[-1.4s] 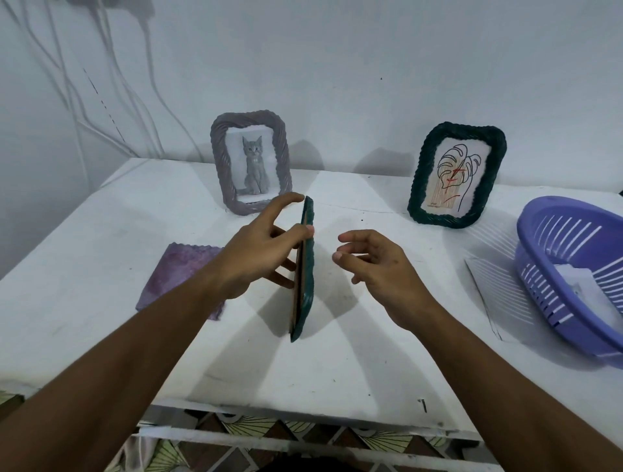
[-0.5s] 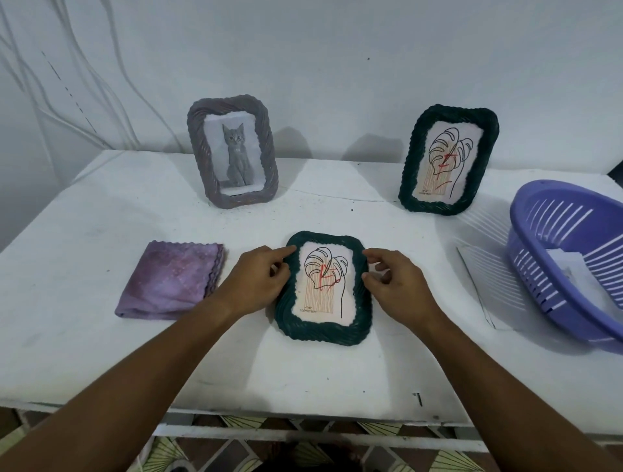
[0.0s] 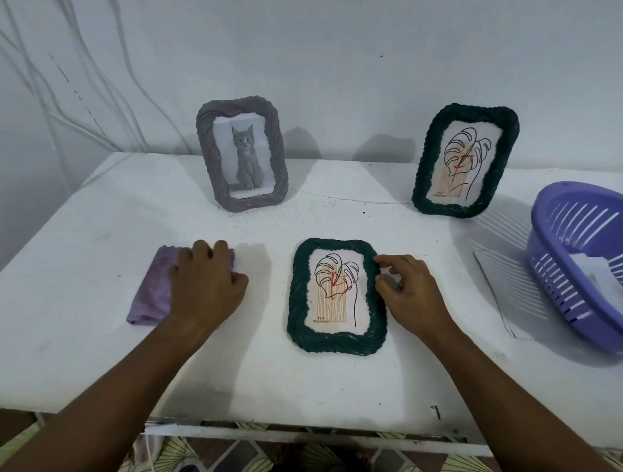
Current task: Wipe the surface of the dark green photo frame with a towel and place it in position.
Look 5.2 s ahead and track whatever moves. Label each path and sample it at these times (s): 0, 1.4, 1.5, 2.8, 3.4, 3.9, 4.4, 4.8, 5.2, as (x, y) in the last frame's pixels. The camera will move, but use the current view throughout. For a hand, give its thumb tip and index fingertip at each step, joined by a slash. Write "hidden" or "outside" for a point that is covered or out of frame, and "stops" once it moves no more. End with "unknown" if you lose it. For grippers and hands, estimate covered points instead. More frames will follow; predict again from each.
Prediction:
purple folded towel: (175, 284) (358, 254) (391, 241) (343, 273) (344, 261) (341, 275) (351, 235) (359, 231) (322, 244)
left hand: (228, 275)/(216, 265) (287, 223)/(295, 220) (289, 246)/(293, 235) (305, 281)/(307, 262) (306, 281)/(308, 261) (307, 282)/(309, 261) (309, 262)/(309, 245) (333, 223)/(331, 197) (295, 230)/(307, 211)
right hand: (379, 275)/(374, 257) (370, 241)/(351, 228) (405, 227)/(387, 211) (355, 308)/(350, 300) (355, 289)/(350, 285) (354, 309)/(349, 302) (359, 232)/(348, 231) (394, 198)/(364, 201) (344, 246)/(341, 217)

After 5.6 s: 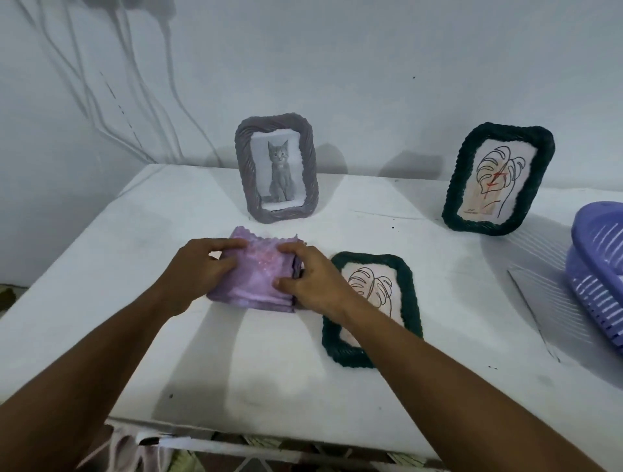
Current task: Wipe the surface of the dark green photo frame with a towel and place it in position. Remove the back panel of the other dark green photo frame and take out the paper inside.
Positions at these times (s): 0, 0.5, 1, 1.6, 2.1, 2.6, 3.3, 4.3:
dark green photo frame: (373, 307) (373, 307) (373, 307) (374, 308) (393, 258) (396, 174) (387, 153) (388, 165)
purple folded towel: (258, 272) (235, 290) (225, 281) stops
left hand: (233, 257)/(251, 244) (211, 280)/(221, 266) (312, 280)/(322, 266) (334, 298)/(348, 267) (344, 267)/(357, 226) (355, 191)/(367, 135) (353, 170)/(356, 115) (401, 180)/(412, 156)
right hand: (275, 281)/(279, 245) (262, 294)/(263, 258) (388, 268)/(389, 254) (403, 298)/(404, 271) (434, 251)/(430, 214) (430, 184)/(440, 141) (414, 165)/(428, 111) (485, 172)/(486, 148)

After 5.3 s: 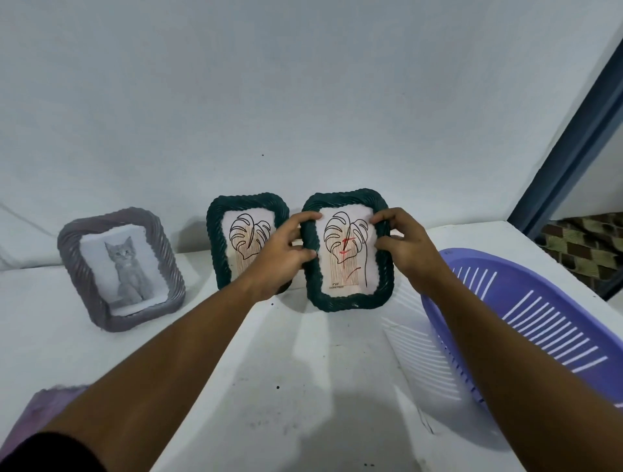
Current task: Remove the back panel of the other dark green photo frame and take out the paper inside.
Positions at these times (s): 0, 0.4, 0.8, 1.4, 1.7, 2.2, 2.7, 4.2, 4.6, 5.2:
dark green photo frame: (347, 250) (291, 325) (249, 374) (271, 372) (313, 374) (270, 418) (260, 433) (256, 432) (250, 444) (247, 442)
brown cardboard back panel: hidden hidden hidden hidden (300, 392) (267, 420) (258, 435) (254, 433) (248, 442) (246, 441)
paper with leaf drawing: (347, 251) (292, 322) (252, 367) (276, 366) hidden hidden hidden hidden hidden hidden
left hand: (312, 256)/(323, 218) (247, 322)/(262, 283) (207, 366)/(225, 324) (243, 317)/(265, 317) (283, 332)/(300, 322) (238, 394)/(238, 371) (223, 413)/(222, 385) (225, 411)/(225, 363) outside outside
right hand: (381, 242)/(371, 223) (328, 311)/(317, 289) (291, 342)/(278, 332) (261, 291)/(269, 287) (284, 296)/(295, 283) (303, 356)/(300, 351) (281, 384)/(279, 367) (285, 383)/(281, 353) outside/(304, 468) outside

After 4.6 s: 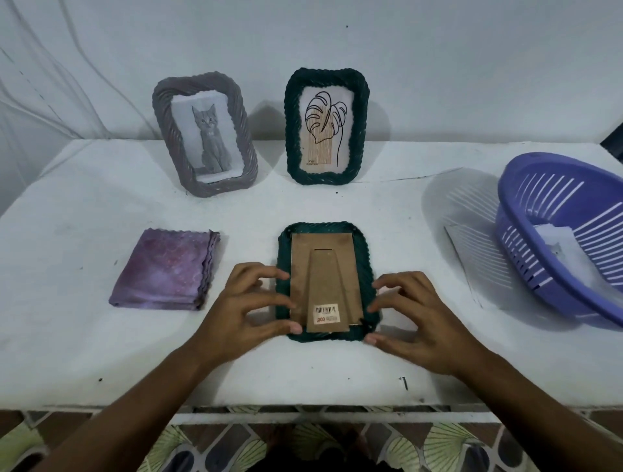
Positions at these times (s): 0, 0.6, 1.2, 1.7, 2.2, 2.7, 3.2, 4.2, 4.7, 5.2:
brown cardboard back panel: (325, 280) (323, 280) (324, 281) (325, 280) (325, 280) (328, 275) (295, 250) (249, 286) (242, 282) (242, 282)
left hand: (300, 327)/(299, 306) (305, 343)/(302, 323) (306, 342)/(304, 330) (305, 343)/(304, 329) (349, 268)/(317, 236) (351, 259)/(313, 231) (305, 235)/(277, 213) (285, 261)/(270, 239) (313, 257)/(305, 232) (321, 249)/(312, 219)
right hand: (365, 336)/(367, 310) (365, 334)/(360, 315) (364, 335)/(358, 326) (363, 337)/(359, 330) (366, 265)/(362, 255) (369, 264)/(364, 253) (357, 256)/(359, 248) (324, 260)/(357, 231) (324, 260)/(357, 229) (325, 248)/(334, 228)

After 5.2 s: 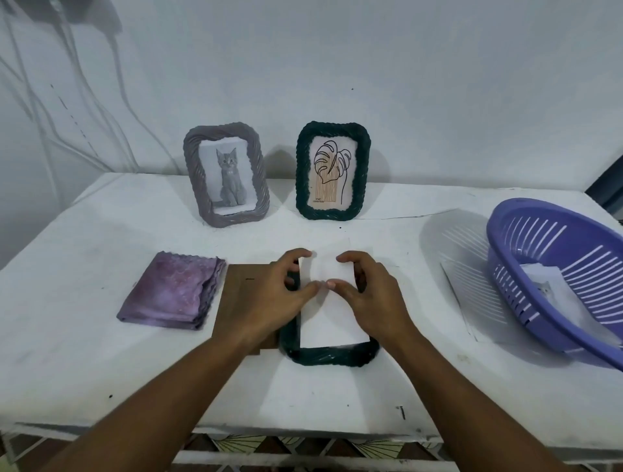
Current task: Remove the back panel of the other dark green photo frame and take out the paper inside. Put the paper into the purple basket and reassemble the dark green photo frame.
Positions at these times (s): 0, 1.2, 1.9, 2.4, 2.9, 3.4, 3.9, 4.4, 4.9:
paper with leaf drawing: (330, 298) (483, 296) (479, 308) stops
paper with kitten photo: (561, 299) (561, 299) (561, 299) (551, 311) (589, 285) (524, 241) (395, 243) (334, 307) (332, 310)
left hand: (325, 277)/(317, 250) (457, 285)/(456, 261) (466, 249)/(467, 234) (527, 255)/(514, 246) (550, 249)/(547, 244) (513, 225)/(512, 184) (379, 222)/(378, 208) (322, 292)/(315, 264) (322, 290)/(314, 264)
right hand: (328, 277)/(337, 259) (512, 260)/(513, 245) (530, 255)/(532, 257) (519, 297)/(549, 269) (570, 235)/(557, 242) (561, 220)/(545, 213) (420, 235)/(416, 214) (349, 293)/(349, 273) (339, 297)/(342, 275)

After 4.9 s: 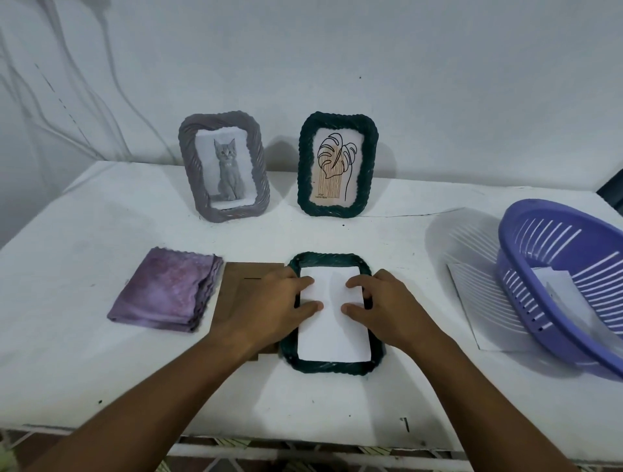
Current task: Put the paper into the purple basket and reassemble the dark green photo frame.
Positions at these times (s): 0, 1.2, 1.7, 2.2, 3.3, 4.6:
brown cardboard back panel: (246, 308) (246, 308) (249, 308) (244, 301) (333, 311) (332, 310)
left hand: (324, 293)/(316, 265) (306, 290)/(299, 269) (263, 317)/(229, 307) (259, 313)/(227, 303) (352, 313)/(316, 306) (349, 312)/(314, 301)
right hand: (342, 300)/(345, 277) (354, 283)/(358, 264) (367, 287)/(366, 269) (370, 287)/(367, 273) (380, 285)/(370, 275) (370, 290)/(362, 275)

